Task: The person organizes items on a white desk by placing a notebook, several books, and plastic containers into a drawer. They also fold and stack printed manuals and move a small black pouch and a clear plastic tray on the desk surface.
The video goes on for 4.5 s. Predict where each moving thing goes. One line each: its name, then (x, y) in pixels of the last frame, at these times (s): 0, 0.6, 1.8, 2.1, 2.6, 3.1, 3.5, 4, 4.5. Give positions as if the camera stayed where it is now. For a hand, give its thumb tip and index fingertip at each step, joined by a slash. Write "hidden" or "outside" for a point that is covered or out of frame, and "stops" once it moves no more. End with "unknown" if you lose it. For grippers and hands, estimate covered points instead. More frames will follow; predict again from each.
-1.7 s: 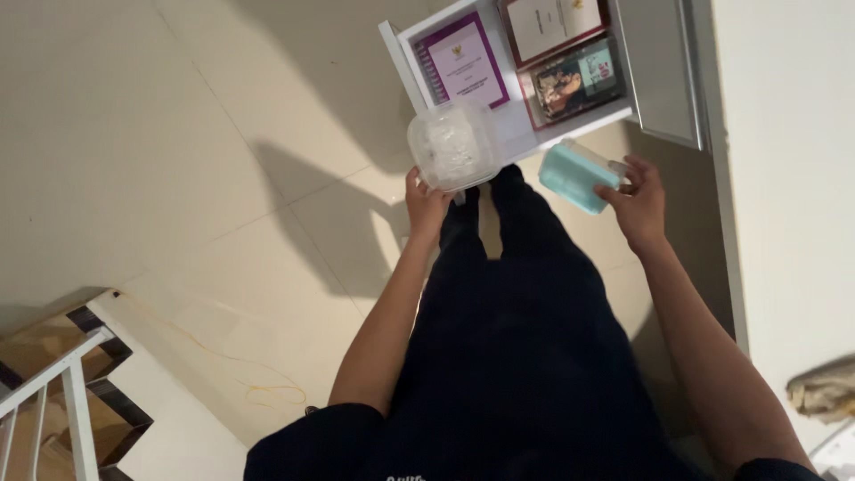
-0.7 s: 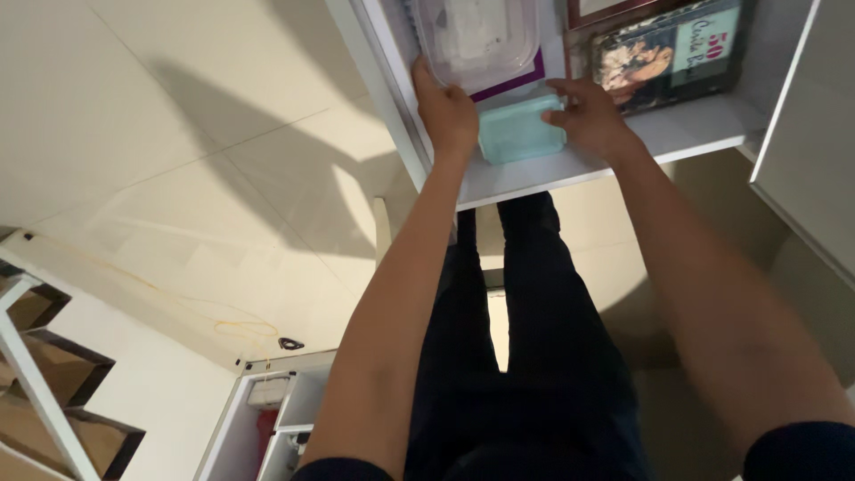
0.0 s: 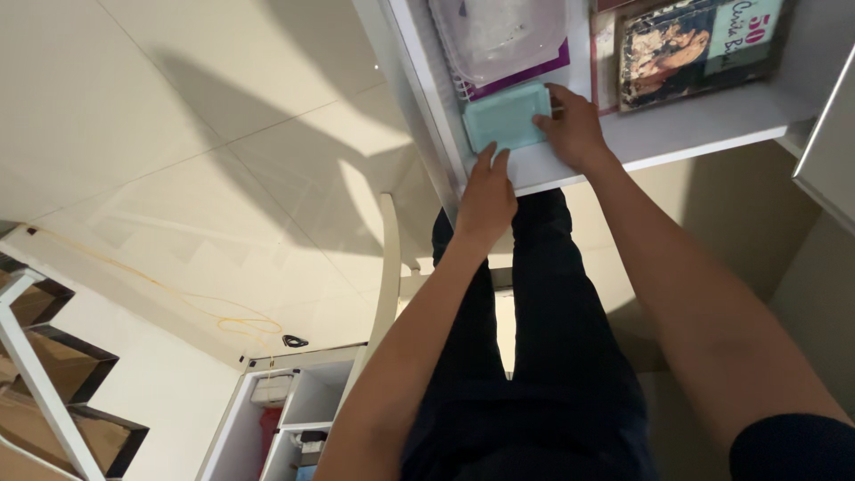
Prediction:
clear plastic container: (502, 29) (508, 14) outside stops
left hand: (504, 182)/(505, 151) (488, 56)/outside (472, 109)/(451, 56) (465, 155)/(421, 128) (461, 160)/(422, 142) (452, 162)/(424, 150) (454, 161)/(428, 152) (451, 165)/(426, 155) (496, 139)/(446, 124)
right hand: (538, 119)/(547, 86) (538, 119)/(544, 82) (575, 95)/(581, 70) (577, 104)/(581, 82) (565, 94)/(568, 41) (551, 37)/outside outside (613, 4)/outside outside

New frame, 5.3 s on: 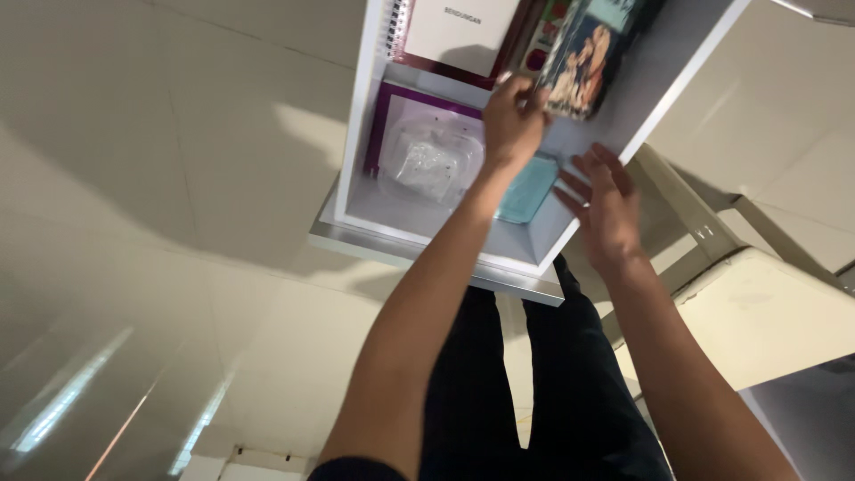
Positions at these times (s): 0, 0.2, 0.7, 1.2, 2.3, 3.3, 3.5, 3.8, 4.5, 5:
worn dark "50 Cerita Bijak" book: (594, 51) (602, 81) (658, 134) (683, 134) (571, 15) outside outside outside hidden hidden
colorful Dale Carnegie book: (545, 37) (545, 37) (545, 37) outside (418, 98) (454, 123) (457, 121) (474, 121) (544, 28) (562, 19)
left hand: (542, 93)/(536, 96) (535, 152)/(533, 155) (566, 30)/outside (586, 3)/outside (403, 146)/(385, 130) (433, 163)/(420, 150) (436, 164)/(423, 148) (444, 161)/(433, 143) (511, 34)/(499, 22) (505, 56)/outside
right hand: (600, 156)/(588, 146) (610, 147)/(575, 147) (661, 210)/(668, 199) (683, 214)/(684, 202) (570, 80)/(570, 73) (534, 61)/(543, 33) (522, 66)/(537, 24) (542, 78)/(533, 63) (544, 75)/(536, 63) (569, 63)/(563, 54)

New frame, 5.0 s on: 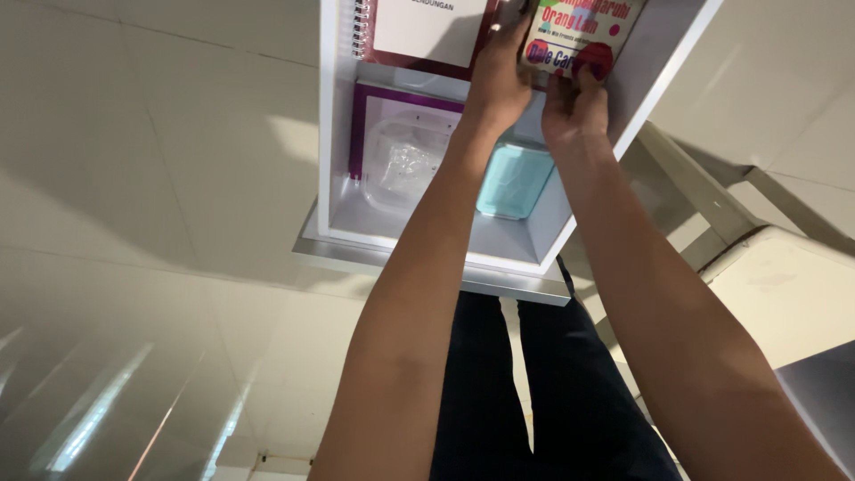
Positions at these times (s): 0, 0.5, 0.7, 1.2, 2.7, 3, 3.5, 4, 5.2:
white drawer: (481, 118) (481, 118) (481, 118) (481, 118) (436, 233) (446, 219) (434, 181) (471, 131) hidden
colorful Dale Carnegie book: (583, 24) (592, 15) (592, 15) (503, 161) (503, 161) (503, 161) hidden hidden hidden
left hand: (524, 69)/(532, 8) (543, 70)/(532, 13) (543, 69)/(533, 14) (535, 87)/(511, 41) (326, 341)/(319, 335) (334, 328)/(331, 327) (299, 264)/(312, 262) (284, 135)/(326, 149) outside
right hand: (589, 68)/(582, 59) (593, 72)/(582, 54) (595, 69)/(585, 50) (572, 94)/(570, 72) (508, 355)/(494, 351) (527, 335)/(513, 331) (534, 285)/(522, 279) (592, 224)/(565, 219) (702, 20)/outside

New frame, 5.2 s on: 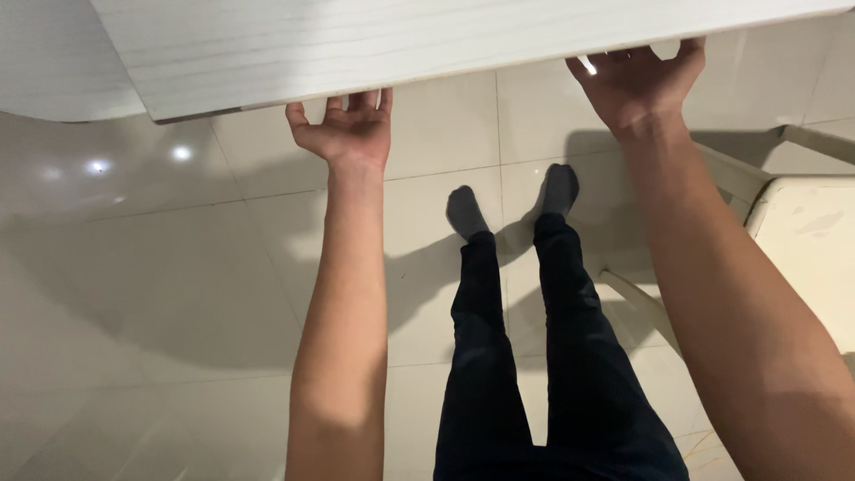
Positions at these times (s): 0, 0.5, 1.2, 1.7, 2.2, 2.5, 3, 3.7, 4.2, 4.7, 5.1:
left hand: (291, 95)/(338, 60) (453, 377)/(463, 336) outside unknown
right hand: (700, 21)/(622, 4) (608, 328)/(570, 312) outside outside unknown

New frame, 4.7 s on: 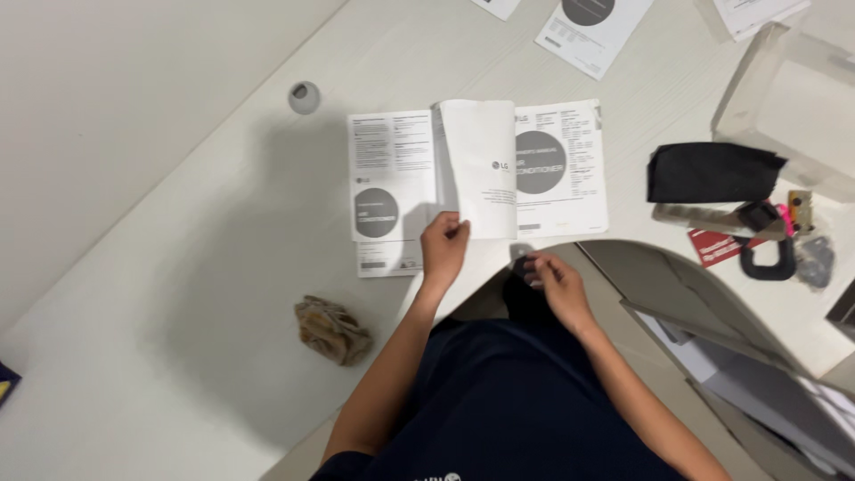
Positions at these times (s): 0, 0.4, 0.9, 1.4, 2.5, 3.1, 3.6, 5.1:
small LG air conditioner manual: (389, 222) (389, 222) (389, 222) (389, 222) (402, 236) (608, 176) (582, 173) (465, 253)
large LG air conditioner owner's manual: (395, 140) (395, 140) (395, 140) (433, 166) (433, 161) (430, 169) (403, 185) (397, 172)
thick LG air conditioner manual: (524, 168) (557, 160) (574, 140) (564, 137) (519, 147) stops
left hand: (468, 224)/(464, 219) (584, 228)/(580, 216) (511, 213)/(510, 186) (468, 225)/(471, 192) (381, 274)/(390, 276) (481, 233)/(472, 191) (414, 253)/(401, 240) (380, 225)/(378, 208)
right hand: (541, 261)/(530, 255) (613, 207)/(616, 182) (566, 212)/(573, 169) (591, 203)/(572, 180) (514, 223)/(508, 208) (626, 192)/(627, 178) (606, 184)/(617, 167) (506, 262)/(508, 235)

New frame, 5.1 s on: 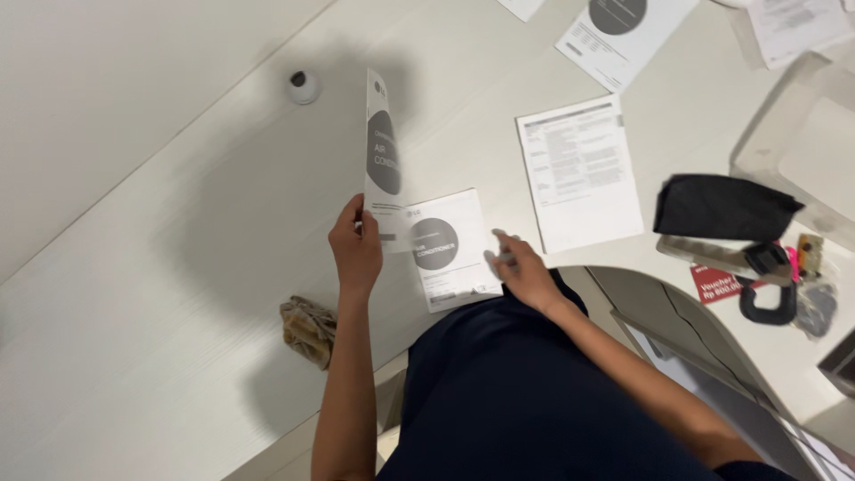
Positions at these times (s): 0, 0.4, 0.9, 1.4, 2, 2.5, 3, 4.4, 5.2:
small LG air conditioner manual: (450, 250) (452, 235) (452, 235) (452, 235) (452, 235) (452, 235) (426, 252) (386, 280) (386, 280)
large LG air conditioner owner's manual: (387, 160) (471, 188) (547, 189) (554, 166) (545, 171) (549, 168) (533, 188) (499, 258) (499, 258)
left hand: (367, 213)/(366, 196) (424, 232)/(430, 214) (511, 233)/(513, 215) (543, 215)/(537, 207) (543, 213)/(524, 203) (525, 197)/(527, 200) (471, 246)/(431, 224) (617, 305)/(617, 275) (744, 320)/(749, 297)
right hand: (493, 260)/(495, 233) (518, 211)/(507, 210) (594, 206)/(610, 182) (612, 169)/(619, 147) (614, 180)/(617, 159) (605, 188)/(609, 176) (583, 209)/(584, 191) (739, 343)/(744, 329) outside

